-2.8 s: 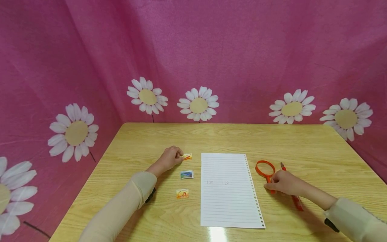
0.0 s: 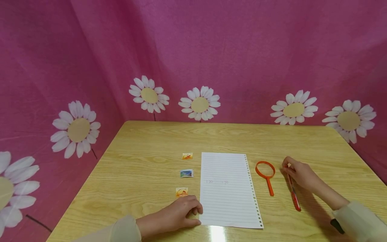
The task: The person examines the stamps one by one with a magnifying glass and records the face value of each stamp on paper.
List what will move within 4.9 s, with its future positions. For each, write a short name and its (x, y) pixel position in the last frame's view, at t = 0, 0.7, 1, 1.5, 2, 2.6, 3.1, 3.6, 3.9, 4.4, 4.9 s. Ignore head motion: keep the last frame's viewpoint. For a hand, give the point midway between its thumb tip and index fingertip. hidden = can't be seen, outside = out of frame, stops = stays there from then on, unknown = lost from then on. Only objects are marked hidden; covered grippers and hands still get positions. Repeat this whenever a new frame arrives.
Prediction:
red pen: (292, 188) (292, 188) (285, 184) (300, 172) (295, 183) (287, 179) (276, 177) (264, 177) (262, 176) (260, 177) (260, 178)
right hand: (281, 166) (285, 170) (283, 170) (277, 169) (272, 176) (263, 179) (256, 179) (248, 178) (246, 178) stops

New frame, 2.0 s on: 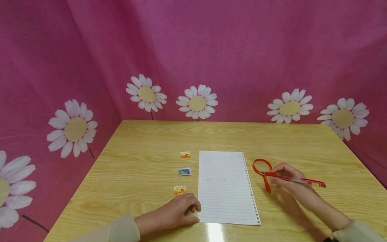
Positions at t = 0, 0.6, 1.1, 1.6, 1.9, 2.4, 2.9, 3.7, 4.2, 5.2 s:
red pen: (291, 179) (284, 176) (275, 176) (264, 176) (262, 175) (260, 176) (259, 177) (261, 177) stops
right hand: (269, 174) (261, 176) (253, 176) (246, 176) stops

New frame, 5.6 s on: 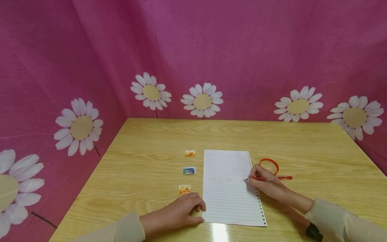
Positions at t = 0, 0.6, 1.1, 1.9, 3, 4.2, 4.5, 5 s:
red pen: (268, 179) (269, 178) (269, 178) (275, 179) hidden (324, 178) (323, 185) (313, 187)

